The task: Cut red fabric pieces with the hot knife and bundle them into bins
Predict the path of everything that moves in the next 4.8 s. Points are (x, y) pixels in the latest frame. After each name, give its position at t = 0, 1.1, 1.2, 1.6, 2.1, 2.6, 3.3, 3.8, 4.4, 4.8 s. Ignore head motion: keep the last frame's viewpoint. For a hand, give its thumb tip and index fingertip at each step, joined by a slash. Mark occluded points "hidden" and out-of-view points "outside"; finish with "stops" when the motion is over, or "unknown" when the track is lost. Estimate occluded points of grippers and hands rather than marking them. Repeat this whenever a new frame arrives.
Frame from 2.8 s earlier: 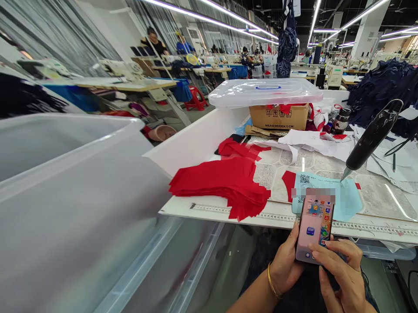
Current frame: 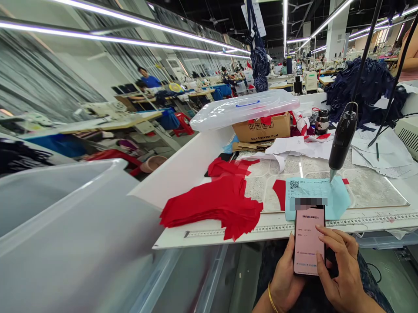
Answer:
black smartphone: (310, 238) (286, 231) (285, 231) (293, 236) (299, 240) (291, 237) (300, 251) (303, 256) (304, 260) (303, 255)
light blue QR code ticket: (319, 195) (318, 198) (317, 198) (320, 204) (327, 213) (322, 196) (326, 193) (326, 190) (328, 189) (321, 192)
left hand: (295, 232)/(316, 230) (271, 228)/(296, 227) (270, 229)/(295, 228) (276, 231)/(306, 234) (278, 234)/(313, 240) (274, 234)/(304, 233) (277, 246)/(317, 250) (280, 251)/(322, 255) (281, 253)/(323, 258) (280, 249)/(322, 256)
right hand: (323, 253)/(319, 238) (338, 195)/(346, 185) (337, 195)/(343, 185) (343, 197)/(342, 192) (342, 205)/(337, 206) (349, 204)/(348, 195) (349, 203)/(351, 193) (347, 203)/(354, 191) (347, 203)/(355, 190) (341, 204)/(344, 191)

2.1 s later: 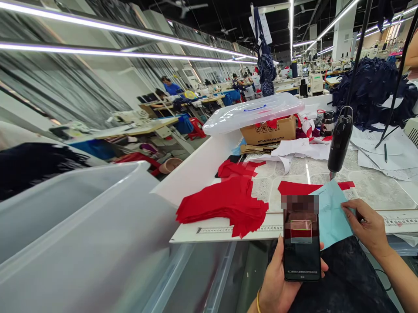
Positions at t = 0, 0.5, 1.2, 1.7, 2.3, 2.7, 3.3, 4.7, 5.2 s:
black smartphone: (302, 239) (294, 236) (302, 249) (305, 254) (306, 258) (306, 254) (303, 230) (298, 221) (298, 224)
light blue QR code ticket: (330, 214) (326, 198) (329, 194) (329, 191) (331, 190) (325, 193) (318, 201) (313, 201) (313, 201)
left hand: (282, 233)/(316, 240) (278, 233)/(307, 232) (280, 244)/(319, 249) (283, 249)/(323, 254) (284, 250)/(325, 258) (284, 247)/(325, 256) (288, 226)/(313, 225) (284, 219)/(308, 216) (283, 221)/(308, 217)
right hand: (345, 206)/(341, 208) (352, 205)/(352, 196) (353, 205)/(354, 195) (351, 204)/(357, 192) (351, 205)/(359, 191) (345, 205)/(348, 192) (333, 214)/(333, 199) (328, 258)/(315, 246) (328, 261)/(315, 249)

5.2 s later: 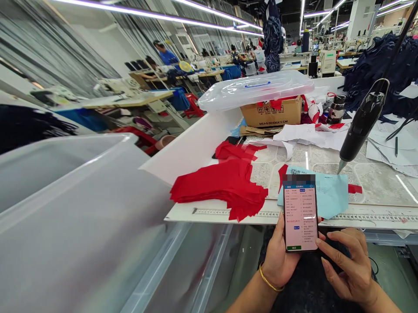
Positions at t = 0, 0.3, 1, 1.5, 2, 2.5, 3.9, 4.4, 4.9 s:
black smartphone: (300, 214) (301, 214) (300, 217) (302, 220) (309, 223) (313, 227) (300, 219) (301, 220) (303, 222)
left hand: (285, 210)/(311, 208) (284, 210)/(310, 209) (283, 212)/(311, 213) (286, 214)/(313, 216) (291, 218)/(314, 216) (296, 221)/(318, 218) (286, 213)/(309, 213) stops
right hand: (329, 253)/(318, 242) (322, 261)/(310, 253) (319, 264)/(306, 257) (324, 255)/(311, 245) (324, 251)/(313, 238) (326, 243)/(319, 228) (326, 245)/(317, 230) (321, 251)/(312, 240) (325, 249)/(315, 234)

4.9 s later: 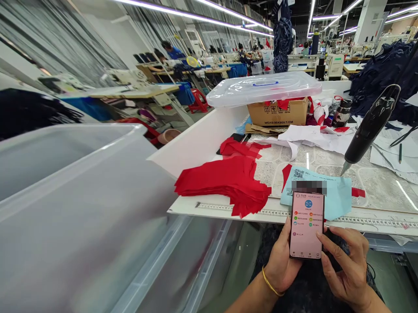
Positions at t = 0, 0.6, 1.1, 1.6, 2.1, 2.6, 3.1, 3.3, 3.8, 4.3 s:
black smartphone: (307, 222) (310, 222) (308, 223) (307, 224) (308, 225) (309, 225) (344, 229) (359, 230) (398, 221) (401, 190)
left hand: (290, 215)/(314, 215) (293, 215)/(315, 215) (291, 217)/(311, 216) (291, 217)/(315, 218) (293, 217)/(317, 221) (292, 220)/(317, 219) (321, 223)/(357, 236) (337, 217)/(375, 234) (371, 201)/(408, 225) (401, 183)/(404, 201)
right hand: (327, 249)/(319, 234) (330, 247)/(325, 228) (330, 246)/(324, 228) (327, 252)/(319, 237) (328, 251)/(321, 236) (326, 249)/(331, 223) (347, 248)/(357, 228) (363, 248)/(374, 229) (393, 237)/(411, 222) (417, 190)/(408, 186)

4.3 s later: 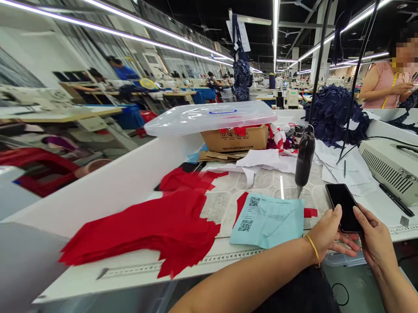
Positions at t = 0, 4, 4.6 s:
black smartphone: (344, 207) (335, 184) (335, 184)
light blue QR code ticket: (268, 221) (271, 219) (271, 203)
black marker pen: (396, 199) (307, 246) (298, 220)
left hand: (340, 201)/(349, 217) (219, 211)/(227, 224) (237, 174)/(244, 169)
right hand: (353, 206)/(351, 201) (306, 252)/(301, 243) (294, 218)/(288, 214)

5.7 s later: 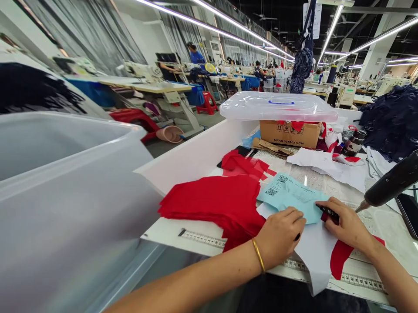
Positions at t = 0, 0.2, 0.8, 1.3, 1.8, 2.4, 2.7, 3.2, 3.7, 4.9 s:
light blue QR code ticket: (293, 197) (293, 198) (292, 194) (291, 216) (287, 216) (288, 225) stops
black marker pen: (329, 212) (334, 210) (335, 209) (339, 197) (328, 224) (340, 228) (352, 240) (344, 234) (342, 237) (339, 236)
black marker cap: (297, 237) (298, 233) (299, 223) hidden hidden hidden hidden hidden hidden hidden
white paper pattern piece: (313, 248) (313, 248) (313, 248) (323, 258) (324, 270) stops
single red fabric piece: (342, 252) (342, 252) (342, 252) (337, 223) (332, 214) stops
left hand: (300, 228)/(306, 225) (301, 232)/(306, 226) (301, 210)/(300, 216) (304, 247)/(304, 247) (307, 244)/(308, 242) (310, 253)/(311, 245) (311, 251)/(313, 245) (312, 251)/(312, 245) (310, 250)/(312, 244) (308, 251)/(314, 243)
right hand: (330, 217)/(314, 204) (331, 215)/(323, 200) (329, 216)/(327, 211) (335, 203)/(334, 187) (320, 225)/(324, 201) (347, 223)/(335, 205) (342, 240)/(345, 224) (338, 228)/(326, 225) (327, 225)/(329, 236) (322, 224)/(323, 233)

